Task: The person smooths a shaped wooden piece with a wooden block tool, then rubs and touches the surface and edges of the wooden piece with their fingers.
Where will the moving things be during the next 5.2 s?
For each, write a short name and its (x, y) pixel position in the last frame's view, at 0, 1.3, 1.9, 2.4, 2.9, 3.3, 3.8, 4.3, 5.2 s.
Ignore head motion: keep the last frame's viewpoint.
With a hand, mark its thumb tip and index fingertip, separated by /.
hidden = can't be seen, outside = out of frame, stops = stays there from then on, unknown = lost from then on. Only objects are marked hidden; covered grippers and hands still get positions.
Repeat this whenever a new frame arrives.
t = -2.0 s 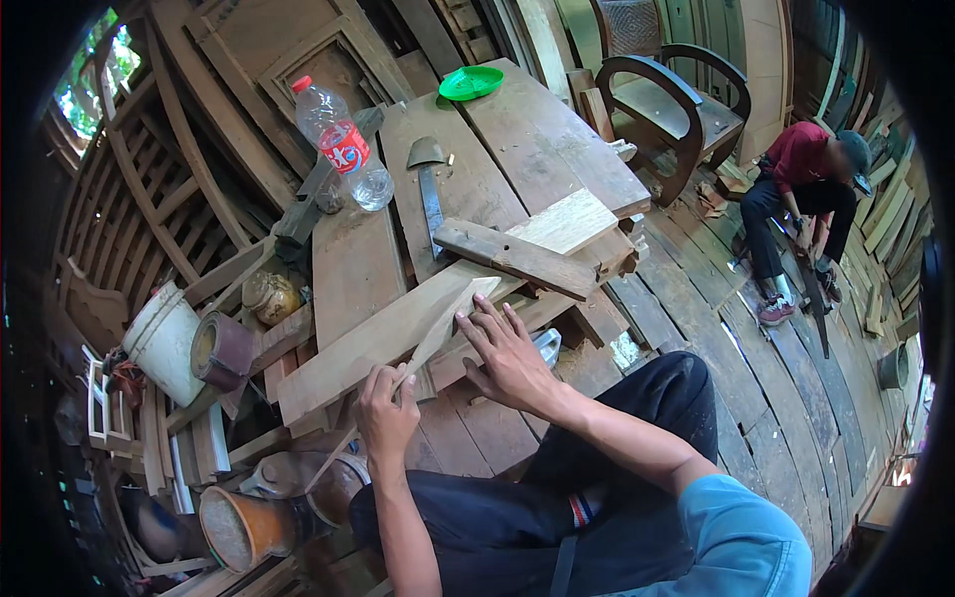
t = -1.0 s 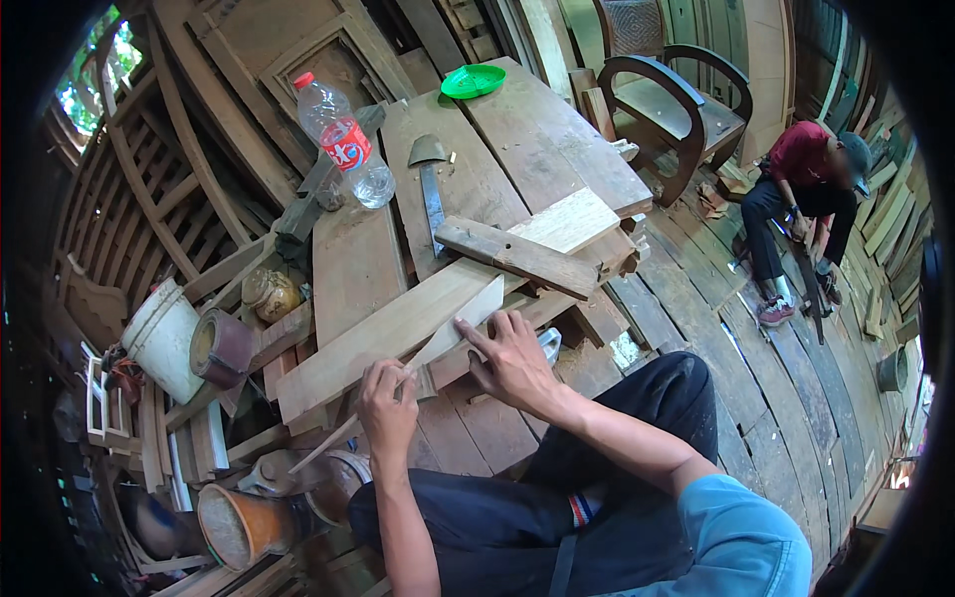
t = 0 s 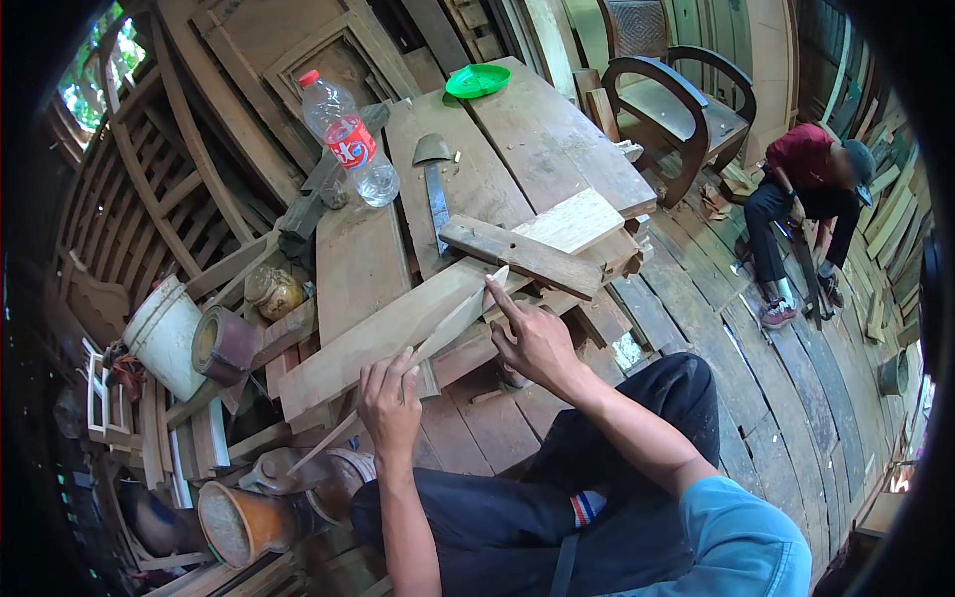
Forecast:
right hand: (497, 330)/(492, 277) (480, 361)/(464, 312) (483, 359)/(460, 312) (481, 365)/(453, 325) (485, 359)/(454, 313) (480, 361)/(449, 316) (488, 346)/(460, 302) (493, 346)/(465, 297) (481, 360)/(444, 319)

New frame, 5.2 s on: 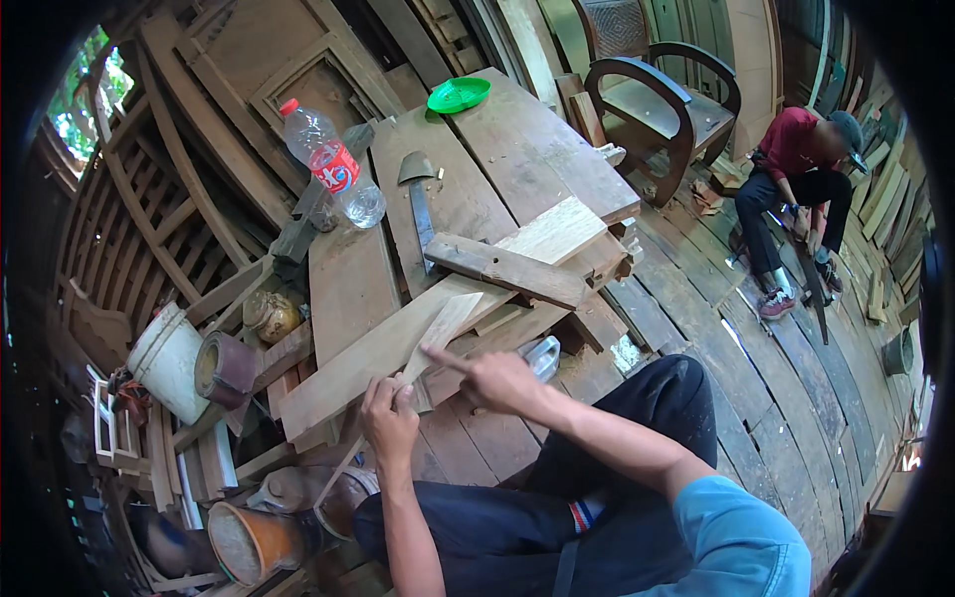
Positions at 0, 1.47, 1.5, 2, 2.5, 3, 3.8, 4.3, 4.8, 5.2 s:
left hand: (407, 386)/(401, 385) (413, 383)/(408, 383) (413, 383)/(408, 384) (417, 382)/(412, 381) (415, 380)/(412, 378) (416, 380)/(410, 379) (419, 377)/(414, 371) stops
right hand: (476, 373)/(436, 334) (476, 376)/(437, 339) (482, 366)/(446, 327) (493, 346)/(465, 300) (490, 357)/(459, 313) (476, 377)/(440, 335) (477, 378)/(444, 334) (481, 364)/(449, 322) (488, 351)/(459, 308) (488, 347)/(456, 303)

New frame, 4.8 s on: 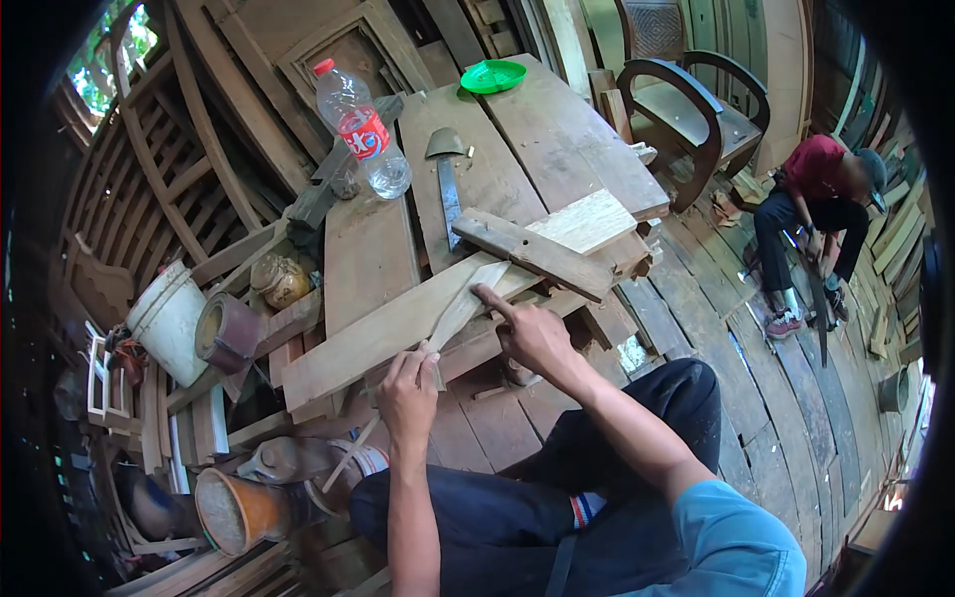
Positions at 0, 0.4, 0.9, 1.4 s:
right hand: (500, 337)/(474, 291) (500, 334)/(472, 286) (483, 358)/(453, 310) (494, 338)/(466, 289)

